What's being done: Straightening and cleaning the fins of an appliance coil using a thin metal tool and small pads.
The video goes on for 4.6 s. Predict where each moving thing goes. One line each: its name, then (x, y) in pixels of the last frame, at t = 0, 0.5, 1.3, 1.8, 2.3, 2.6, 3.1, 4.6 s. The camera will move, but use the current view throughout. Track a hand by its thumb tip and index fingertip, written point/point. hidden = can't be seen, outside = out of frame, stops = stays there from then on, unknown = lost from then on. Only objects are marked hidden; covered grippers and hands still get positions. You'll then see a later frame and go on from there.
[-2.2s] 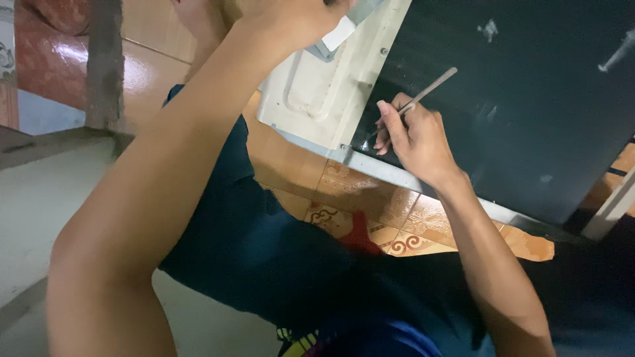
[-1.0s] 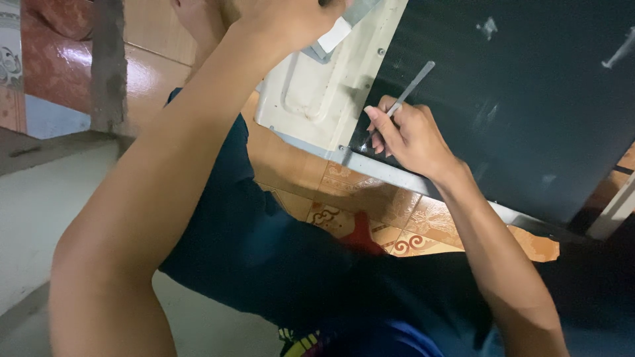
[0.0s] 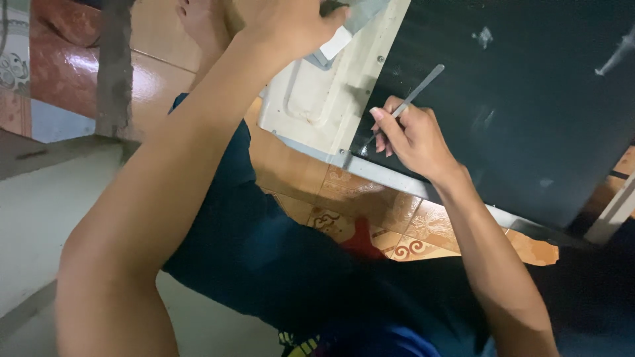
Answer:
metal tweezers: (405, 105) (402, 106) (411, 104) (409, 105) (397, 106) (395, 108) (410, 100) (385, 116)
left hand: (337, 9)/(324, 3) (338, 9)/(323, 4) (336, 12)/(314, 12) (339, 10)/(320, 7) (339, 12)/(318, 8) (339, 14)/(322, 5) stops
right hand: (375, 114)/(379, 130) (373, 115)/(378, 131) (384, 108)/(386, 128) (381, 110)/(385, 126) (370, 117)/(378, 138) (368, 120)/(376, 141) (384, 104)/(388, 124) (365, 124)/(370, 145)

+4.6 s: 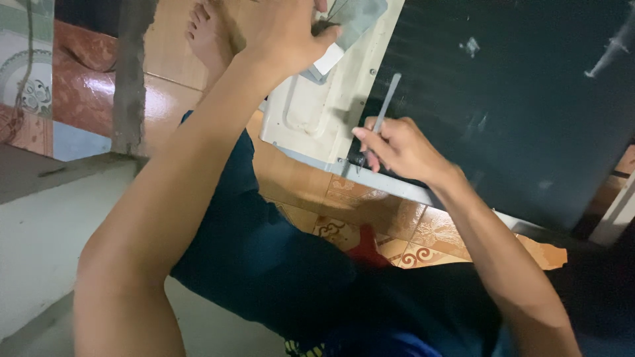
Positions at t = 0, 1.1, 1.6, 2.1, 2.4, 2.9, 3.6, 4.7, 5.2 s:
metal tweezers: (379, 121) (384, 109) (385, 111) (384, 108) (391, 105) (386, 110) stops
left hand: (332, 27)/(318, 15) (332, 25)/(312, 21) (333, 23)/(308, 25) (332, 23)/(311, 24) (332, 23)/(310, 24) (333, 23)/(314, 20) (331, 23)/(311, 27) stops
right hand: (360, 130)/(367, 150) (362, 123)/(373, 140) (361, 126)/(371, 141) (362, 121)/(373, 142) (367, 118)/(374, 139) (363, 122)/(373, 141) (362, 123)/(372, 141) (364, 120)/(375, 138) (360, 126)/(371, 143)

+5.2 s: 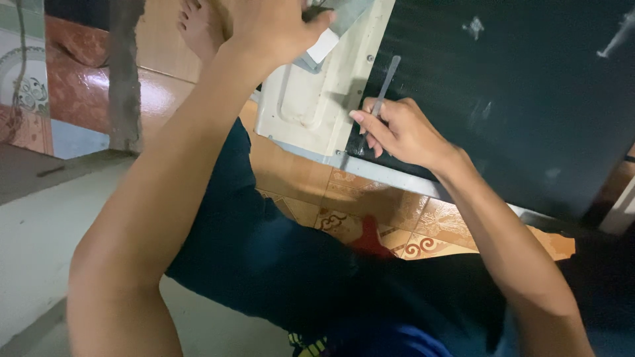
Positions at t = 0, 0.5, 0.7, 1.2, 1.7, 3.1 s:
metal tweezers: (380, 101) (391, 95) (394, 95) (399, 91) (390, 99) (403, 101)
left hand: (327, 12)/(303, 13) (325, 11)/(311, 10) (324, 10)/(310, 7) (323, 12)/(312, 11) (325, 13)/(308, 12) (324, 7)/(315, 5)
right hand: (356, 118)/(368, 136) (365, 106)/(373, 125) (368, 104)/(376, 121) (373, 97)/(378, 115) (364, 108)/(374, 126) (377, 107)/(381, 122)

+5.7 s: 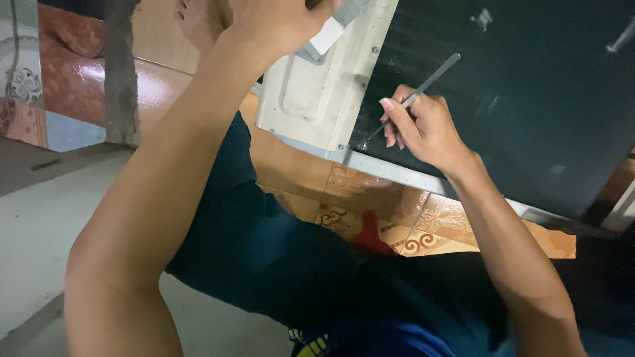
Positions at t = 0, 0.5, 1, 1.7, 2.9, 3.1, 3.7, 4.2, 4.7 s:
metal tweezers: (411, 99) (412, 97) (402, 101) (407, 98) (405, 99) (400, 103) (397, 104) (407, 105) (446, 115)
small gray-white pad: (352, 5) (352, 2) outside outside (352, 1) (351, 3) outside outside outside
left hand: outside outside (329, 0)/outside (328, 1)/(313, 1) outside outside (325, 1)/(308, 3) (325, 4)/outside (326, 27)/outside
right hand: (384, 104)/(387, 119) (384, 104)/(386, 119) (375, 109)/(381, 127) (379, 108)/(381, 126) (378, 105)/(382, 125) (373, 110)/(380, 130) (369, 117)/(375, 135) (383, 109)/(385, 129) (431, 124)/(438, 98)

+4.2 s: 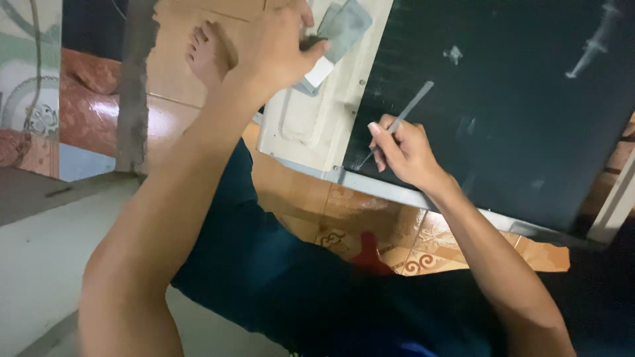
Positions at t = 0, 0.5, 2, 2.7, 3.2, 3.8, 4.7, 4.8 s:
metal tweezers: (396, 124) (430, 132) (471, 170) (467, 173) (473, 170) (461, 173) (431, 167) (434, 156)
small gray-white pad: (345, 28) (317, 27) outside (317, 5) outside outside outside outside
left hand: (319, 40)/(306, 24) (320, 58)/(280, 13) (324, 32)/(297, 8) (316, 39)/(295, 17) (318, 23)/(301, 6) (316, 5)/outside (346, 9)/outside (350, 15)/outside
right hand: (374, 129)/(377, 146) (417, 140)/(422, 117) (462, 174)/(470, 148) (456, 177)/(461, 153) (465, 167)/(467, 151) (454, 172)/(451, 154) (415, 168)/(408, 157) (411, 158)/(402, 156)

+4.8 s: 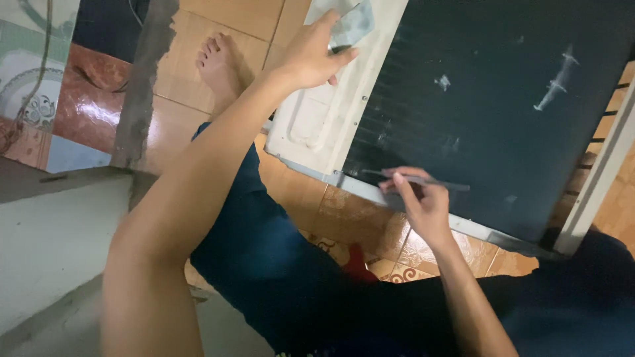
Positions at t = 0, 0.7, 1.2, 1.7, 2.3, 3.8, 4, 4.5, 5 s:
metal tweezers: (417, 179) (414, 173) (415, 170) (415, 165) (397, 158) (393, 131) (392, 131) (394, 126) (394, 126)
small gray-white pad: (351, 25) (350, 40) (349, 44) (346, 47) (344, 49) hidden hidden hidden hidden
left hand: (352, 55)/(341, 27) (349, 62)/(340, 36) (349, 63)/(340, 44) (350, 61)/(338, 57) (345, 63)/(334, 53) (345, 61)/(334, 63) (345, 61)/(335, 65) (344, 62)/(332, 67) (343, 60)/(329, 73)
right hand: (397, 180)/(389, 178) (394, 174)/(386, 173) (393, 172)/(391, 169) (392, 169)/(389, 166) (380, 166)/(381, 166) (378, 149)/(377, 150) (377, 147)/(378, 151) (378, 143)/(379, 147) (379, 144)/(378, 145)

